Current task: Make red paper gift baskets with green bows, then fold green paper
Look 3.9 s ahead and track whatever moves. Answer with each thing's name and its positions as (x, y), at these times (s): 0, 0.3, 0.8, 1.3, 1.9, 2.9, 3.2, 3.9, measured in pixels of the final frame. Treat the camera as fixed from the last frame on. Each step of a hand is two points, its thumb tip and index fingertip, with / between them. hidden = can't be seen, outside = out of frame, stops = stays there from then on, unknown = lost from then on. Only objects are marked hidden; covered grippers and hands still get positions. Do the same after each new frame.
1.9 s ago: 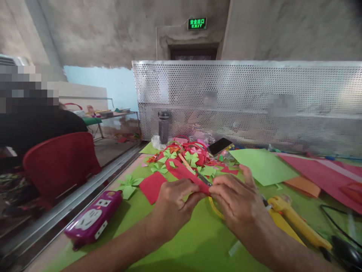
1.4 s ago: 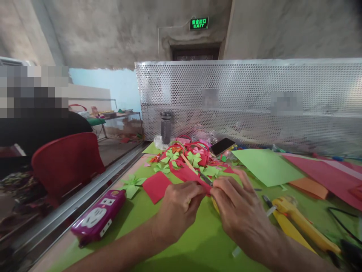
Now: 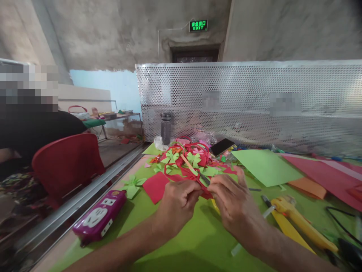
red paper gift basket: (201, 190) (202, 189) (202, 188) (201, 187) (206, 182) (200, 187) (202, 187) (198, 183)
left hand: (199, 190)/(204, 199) (199, 190)/(204, 199) (200, 190)/(204, 199) (200, 189)/(208, 197) (193, 180)/(199, 164) (177, 171)/(209, 178) (179, 177)/(215, 179) (188, 181)/(203, 177)
right hand: (219, 191)/(208, 197) (223, 191)/(207, 196) (211, 190)/(207, 194) (219, 190)/(208, 197) (226, 173)/(218, 178) (221, 175)/(218, 181) (222, 173)/(221, 180) (227, 180)/(223, 170)

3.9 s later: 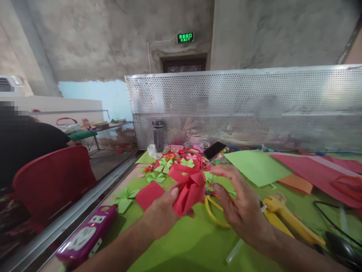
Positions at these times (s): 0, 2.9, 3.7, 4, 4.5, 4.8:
red paper gift basket: (188, 191) (194, 194) (179, 177) (178, 179) (180, 183) (178, 183)
left hand: (178, 190)/(193, 184) (202, 213)/(207, 186) (162, 168)/(189, 171) (168, 170)/(193, 172) (159, 166)/(194, 181) (158, 168)/(185, 178)
right hand: (216, 186)/(211, 176) (189, 203)/(191, 221) (212, 183)/(202, 171) (210, 184)/(199, 180) (202, 209)/(191, 191) (200, 213)/(190, 206)

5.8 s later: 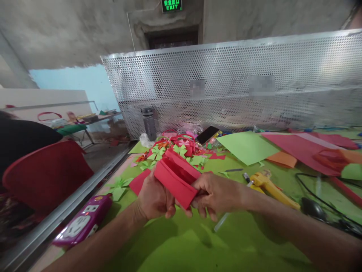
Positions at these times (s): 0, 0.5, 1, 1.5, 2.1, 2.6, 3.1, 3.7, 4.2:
red paper gift basket: (177, 178) (178, 179) (178, 178) (175, 174) (174, 168) (179, 176) (183, 181) (179, 178) (182, 181)
left hand: (166, 166)/(186, 185) (168, 168)/(190, 183) (170, 167)/(192, 182) (162, 165)/(187, 175) (161, 161)/(187, 164) (162, 166)/(193, 173) (162, 175)/(199, 181) (166, 168)/(194, 170) (164, 168)/(195, 177)
right hand: (195, 210)/(188, 221) (199, 201)/(188, 214) (196, 201)/(192, 214) (197, 191)/(192, 204) (197, 167)/(196, 164) (195, 169)/(191, 160) (188, 183)/(186, 159) (189, 179)/(179, 166) (193, 170)/(185, 170)

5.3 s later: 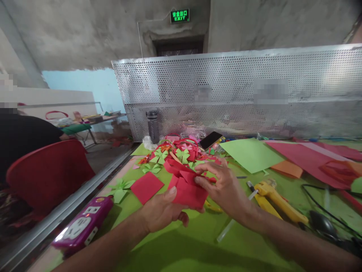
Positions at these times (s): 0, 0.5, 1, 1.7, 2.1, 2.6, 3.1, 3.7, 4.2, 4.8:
red paper gift basket: (188, 189) (189, 191) (189, 191) (186, 185) (184, 182) (186, 178) (188, 191) (187, 188) (186, 181) (188, 182)
left hand: (177, 188)/(200, 193) (177, 191)/(200, 191) (181, 189)/(200, 192) (168, 177)/(193, 180) (166, 175)/(191, 176) (170, 165)/(188, 172) (180, 175)/(181, 174) (182, 178)/(178, 169) (179, 179)/(172, 174) (186, 188)/(180, 182)
right hand: (196, 176)/(193, 172) (193, 181)/(193, 176) (195, 183)/(192, 177) (199, 176)/(192, 176) (199, 176)/(194, 173) (198, 173)/(202, 181) (194, 179)/(194, 187) (196, 185)/(200, 193) (198, 179)/(203, 187) (195, 183)/(200, 191)

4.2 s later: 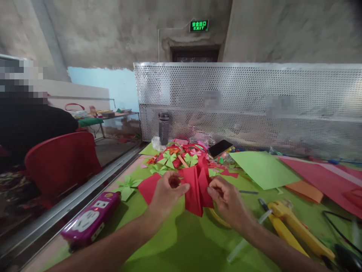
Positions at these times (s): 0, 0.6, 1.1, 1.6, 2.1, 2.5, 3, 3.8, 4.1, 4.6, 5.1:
red paper gift basket: (197, 187) (198, 189) (197, 190) (199, 192) (198, 192) (196, 191) (195, 190) (199, 196) (196, 193) (191, 196) (192, 193)
left hand: (190, 185)/(182, 178) (197, 195)/(189, 188) (199, 197)/(190, 194) (200, 195)/(194, 195) (201, 195)/(194, 195) (200, 194)/(194, 193) (198, 191)/(193, 193) (202, 195)/(198, 198) (200, 200)/(199, 203) (196, 203)/(198, 208) (187, 195)/(194, 206)
right hand: (209, 187)/(213, 196) (207, 191)/(211, 201) (205, 192)/(211, 202) (207, 191)/(212, 200) (205, 193)/(209, 203) (204, 197)/(206, 202) (203, 195)/(206, 199) (209, 191)/(203, 193) (208, 200)/(198, 195) (197, 207)/(194, 195) (200, 209)/(195, 196)

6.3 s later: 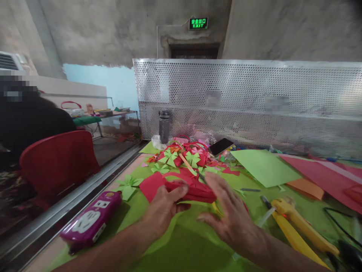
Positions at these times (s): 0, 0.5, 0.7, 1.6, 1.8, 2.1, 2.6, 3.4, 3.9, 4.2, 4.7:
left hand: (191, 187)/(190, 186) (189, 191)/(186, 180) (193, 193)/(187, 179) (190, 200)/(187, 180) (191, 202)/(189, 183) (192, 199)/(191, 187) (191, 199)/(189, 183) (186, 183)/(183, 181) (190, 190)/(192, 185) (190, 189)/(192, 185) (185, 180)/(193, 187)
right hand: (201, 212)/(203, 180) (205, 193)/(204, 175) (204, 195)/(205, 175) (211, 188)/(213, 196) (210, 190)/(206, 195) (214, 189)/(206, 193) (211, 206)/(203, 198) (207, 183)/(210, 172) (205, 193)/(204, 178) (205, 192)/(204, 176) (206, 200)/(202, 181)

